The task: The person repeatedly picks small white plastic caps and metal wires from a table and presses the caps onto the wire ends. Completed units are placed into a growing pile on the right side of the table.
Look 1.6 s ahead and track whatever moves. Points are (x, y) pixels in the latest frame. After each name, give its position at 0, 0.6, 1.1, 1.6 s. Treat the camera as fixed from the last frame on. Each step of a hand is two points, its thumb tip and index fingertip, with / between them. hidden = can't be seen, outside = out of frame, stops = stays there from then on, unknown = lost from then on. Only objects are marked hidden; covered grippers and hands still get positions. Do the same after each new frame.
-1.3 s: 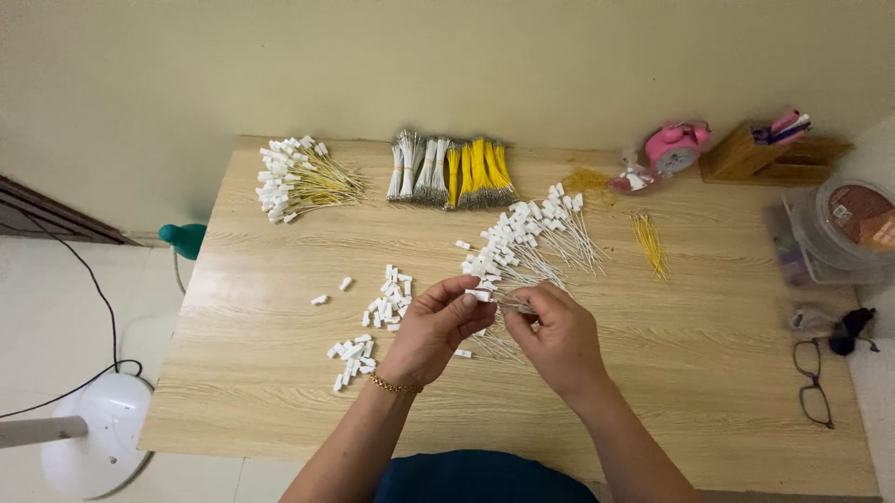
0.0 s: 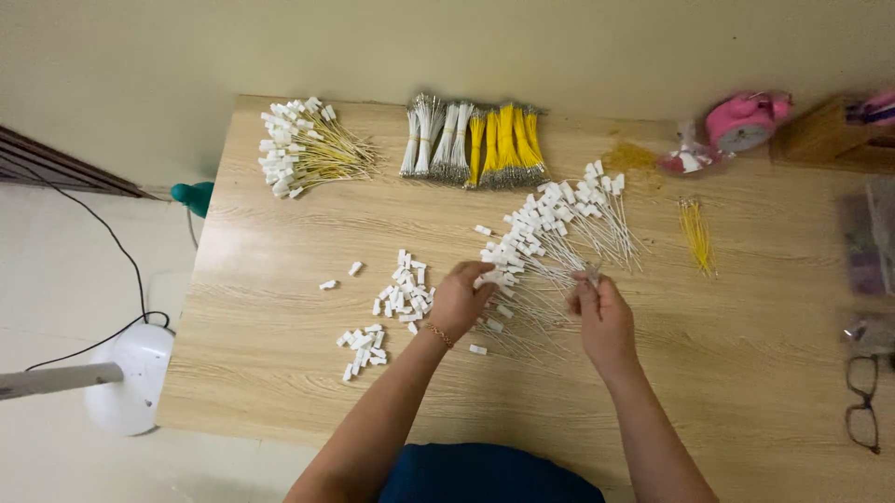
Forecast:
small white plastic cap: hidden hidden (475, 268) (502, 296)
bunch of white wires: (587, 277) (566, 296) (565, 303) (563, 312)
left hand: (492, 290)/(494, 269) (420, 276)/(418, 267) (473, 281)/(478, 263) (494, 302)/(501, 283)
right hand: (586, 284)/(574, 279) (543, 303)/(544, 306) (531, 307)/(532, 296) (539, 316)/(534, 311)

